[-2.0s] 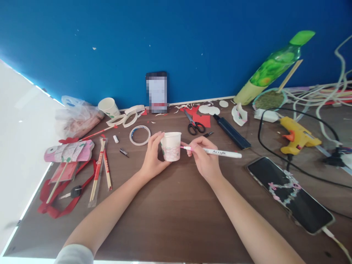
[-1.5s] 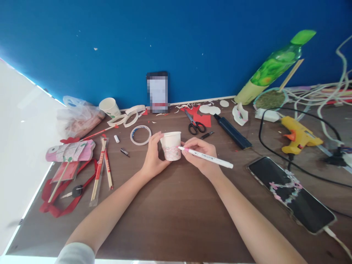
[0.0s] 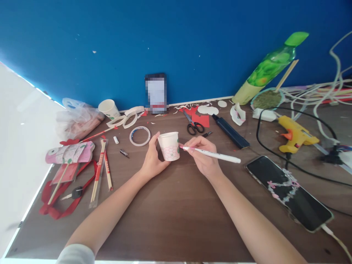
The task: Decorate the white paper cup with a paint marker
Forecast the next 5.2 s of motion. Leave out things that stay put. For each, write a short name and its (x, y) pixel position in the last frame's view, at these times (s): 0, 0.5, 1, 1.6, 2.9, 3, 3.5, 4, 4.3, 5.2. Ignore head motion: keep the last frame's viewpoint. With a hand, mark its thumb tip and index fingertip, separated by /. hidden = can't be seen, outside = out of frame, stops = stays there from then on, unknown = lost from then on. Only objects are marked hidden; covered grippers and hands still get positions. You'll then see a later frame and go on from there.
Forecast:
white acrylic paint marker: (212, 155) (208, 154) (206, 153) (207, 153) (203, 158) (203, 158) (202, 158) (203, 157) (204, 157) (209, 158)
right hand: (187, 148)/(190, 149) (181, 147)/(186, 149) (180, 147)/(185, 149) (183, 145)/(187, 148) (179, 152)/(181, 152) (178, 152)/(181, 152) (179, 150)/(181, 151) (180, 148)/(183, 150) (181, 148)/(184, 150) (182, 149)/(186, 149)

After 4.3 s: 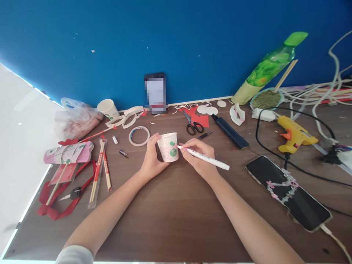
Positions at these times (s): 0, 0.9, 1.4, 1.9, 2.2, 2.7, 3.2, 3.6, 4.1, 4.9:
white acrylic paint marker: (203, 157) (208, 158) (203, 158) (202, 157) (203, 156) (205, 156) (210, 154) stops
right hand: (180, 148)/(184, 150) (182, 149)/(186, 149) (178, 152)/(181, 152) (179, 150)/(182, 150) (180, 149)/(183, 149) (180, 149)/(185, 150) (186, 148)/(188, 147) (185, 144)/(189, 149) (182, 146)/(187, 150) (186, 143)/(190, 149)

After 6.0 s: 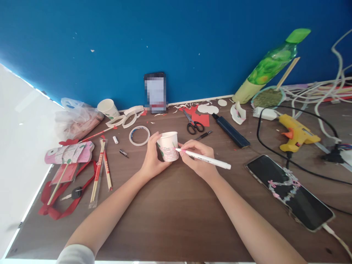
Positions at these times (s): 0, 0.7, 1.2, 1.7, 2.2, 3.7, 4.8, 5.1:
white acrylic paint marker: (203, 158) (207, 156) (206, 154) (208, 154) (214, 153) (206, 154) stops
right hand: (180, 151)/(182, 152) (181, 150)/(185, 151) (184, 147)/(186, 149) (185, 147)/(188, 149) (189, 148)/(191, 149) (182, 146)/(187, 151) (184, 147)/(187, 145) (183, 147)/(185, 144)

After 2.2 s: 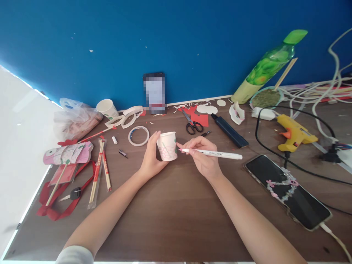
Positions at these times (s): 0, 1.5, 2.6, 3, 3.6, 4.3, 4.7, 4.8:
white acrylic paint marker: (212, 153) (205, 154) (206, 153) (204, 154) (203, 162) (206, 161) (200, 167) (200, 166)
left hand: (172, 156)/(158, 132) (174, 157)/(161, 136) (173, 158)/(161, 134) (173, 158)/(161, 133) (172, 157)/(164, 134) stops
right hand: (188, 148)/(190, 149) (181, 146)/(186, 151) (183, 147)/(186, 145) (182, 147)/(184, 145) (181, 153)/(184, 155) (182, 152)/(185, 153) (179, 156)/(181, 157) (178, 156)/(180, 157)

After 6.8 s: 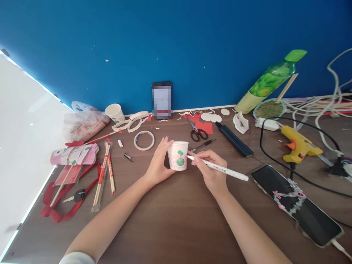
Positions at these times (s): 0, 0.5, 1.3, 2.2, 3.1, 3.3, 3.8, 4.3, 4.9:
white acrylic paint marker: (217, 167) (214, 167) (218, 167) (214, 168) (210, 171) (211, 171) (219, 167) (219, 167) (215, 168)

